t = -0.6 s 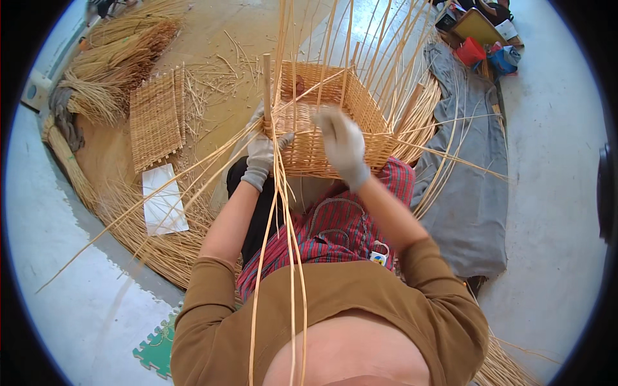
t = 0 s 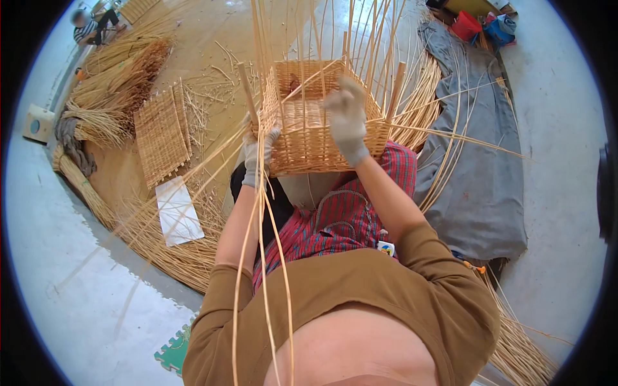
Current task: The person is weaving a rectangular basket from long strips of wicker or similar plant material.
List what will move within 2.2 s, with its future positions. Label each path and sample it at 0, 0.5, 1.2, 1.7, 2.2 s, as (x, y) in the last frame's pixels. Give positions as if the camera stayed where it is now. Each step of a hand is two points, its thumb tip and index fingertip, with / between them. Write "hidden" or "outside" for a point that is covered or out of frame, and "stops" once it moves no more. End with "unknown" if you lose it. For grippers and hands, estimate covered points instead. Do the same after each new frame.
left hand: (276, 129)/(263, 122) (312, 122)/(311, 125) (306, 112)/(308, 121) (350, 113)/(346, 116) (312, 134)/(306, 126)
right hand: (320, 95)/(341, 70) (346, 108)/(351, 94) (324, 105)/(336, 80) (378, 95)/(384, 80) (364, 135)/(373, 112)

